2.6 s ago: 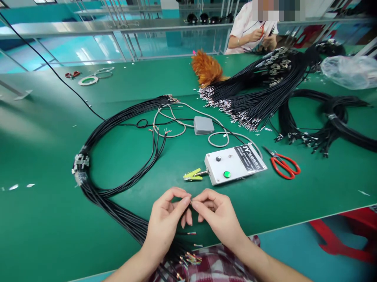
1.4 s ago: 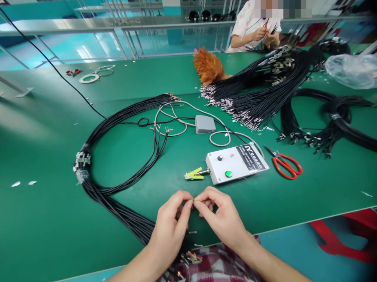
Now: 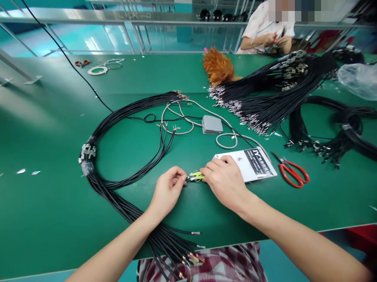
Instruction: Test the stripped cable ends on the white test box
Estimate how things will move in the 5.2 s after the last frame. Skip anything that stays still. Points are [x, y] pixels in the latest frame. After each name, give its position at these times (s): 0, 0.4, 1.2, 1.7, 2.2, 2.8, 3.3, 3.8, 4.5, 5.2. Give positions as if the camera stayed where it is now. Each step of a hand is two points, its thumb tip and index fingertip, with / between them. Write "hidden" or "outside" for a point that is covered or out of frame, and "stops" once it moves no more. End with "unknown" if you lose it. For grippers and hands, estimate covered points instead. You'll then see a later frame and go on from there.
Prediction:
black cable with stripped end: [186, 179] [186, 178] [132, 131] [162, 129] stops
black cable with stripped end: [192, 233] [192, 233] [192, 233] [192, 218] [187, 196] [184, 195] [185, 196] [184, 196] [190, 202] [188, 198]
left hand: [188, 176]/[187, 180] [187, 177]/[189, 180] [136, 122]/[139, 130] [190, 217]/[197, 204] [186, 199]/[188, 205] [184, 197]/[184, 207] [184, 198]/[184, 208] [181, 199]/[187, 193] [188, 203]/[190, 205] [187, 194]/[188, 198]
right hand: [205, 173]/[206, 176] [221, 176]/[217, 169] [218, 220]/[211, 217] [205, 214]/[201, 218] [205, 202]/[198, 191] [196, 211]/[188, 195] [188, 197]/[190, 195] [185, 195]/[187, 200] [194, 202]/[192, 209] [196, 199]/[192, 189]

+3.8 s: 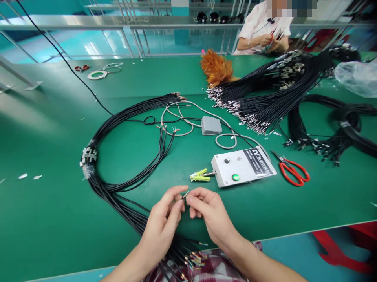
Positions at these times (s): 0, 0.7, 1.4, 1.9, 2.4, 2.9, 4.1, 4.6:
black cable with stripped end: [184, 197] [191, 203] [188, 199] [189, 198] [187, 199] [182, 196] [185, 194] [186, 180]
left hand: [182, 200]/[187, 194] [188, 204]/[190, 206] [188, 195]/[188, 199] [186, 195]/[187, 200] [187, 200]/[184, 201] [185, 198]/[182, 199] [182, 198]/[188, 191] [184, 183]/[189, 178]
right hand: [185, 196]/[187, 201] [194, 202]/[193, 209] [196, 200]/[192, 189] [197, 197]/[195, 194] [199, 200]/[195, 198] [183, 195]/[185, 197] [196, 192]/[194, 193] [206, 174]/[204, 177]

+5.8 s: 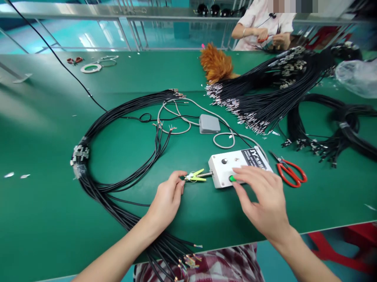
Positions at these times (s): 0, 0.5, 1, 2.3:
black cable with stripped end: [184, 179] [176, 179] [130, 124] [159, 133]
left hand: [183, 181]/[187, 176] [176, 183]/[180, 175] [135, 125]/[132, 126] [191, 240]/[189, 234]
right hand: [235, 181]/[232, 178] [236, 191]/[234, 194] [214, 239]/[207, 235] [205, 215]/[200, 217]

